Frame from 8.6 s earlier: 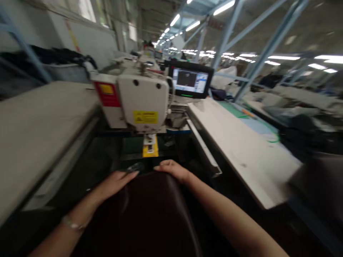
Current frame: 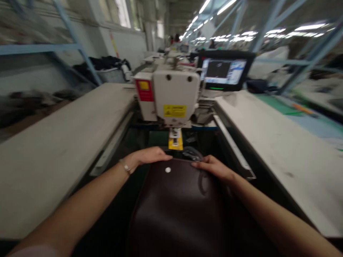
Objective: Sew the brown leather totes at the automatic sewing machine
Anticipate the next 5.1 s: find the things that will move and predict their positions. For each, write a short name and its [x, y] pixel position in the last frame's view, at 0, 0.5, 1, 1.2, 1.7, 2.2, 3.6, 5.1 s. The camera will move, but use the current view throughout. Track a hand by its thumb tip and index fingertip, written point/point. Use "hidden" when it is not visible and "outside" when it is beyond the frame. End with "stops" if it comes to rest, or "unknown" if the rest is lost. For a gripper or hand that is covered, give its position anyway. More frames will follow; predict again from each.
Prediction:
brown leather tote: [180, 211] [184, 194] [178, 173] [179, 170] [176, 168] [176, 166] [178, 167] [178, 172]
right hand: [189, 165]/[198, 175] [190, 152]/[200, 160] [188, 137]/[193, 144] [188, 134]/[191, 139] [188, 133]/[190, 139] [187, 133]/[189, 138] [187, 134]/[189, 140] [183, 136]/[185, 138]

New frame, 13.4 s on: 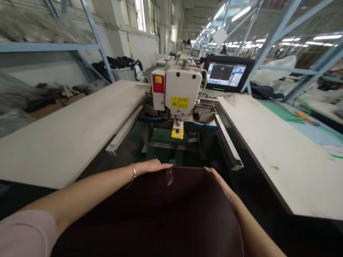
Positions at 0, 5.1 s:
brown leather tote: [158, 218] [155, 152]
right hand: [206, 163]/[192, 175] [182, 130]/[182, 127]

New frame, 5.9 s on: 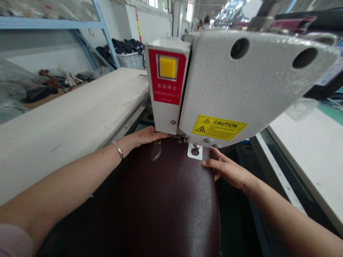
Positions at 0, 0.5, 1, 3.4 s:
brown leather tote: [153, 200] [155, 200] [157, 203] outside
left hand: [171, 137]/[170, 136] [171, 136]/[169, 137] [173, 139]/[169, 142] [190, 245]/[181, 231]
right hand: [201, 161]/[200, 150] [200, 160]/[200, 150] [204, 162]/[203, 155] [192, 219]/[201, 216]

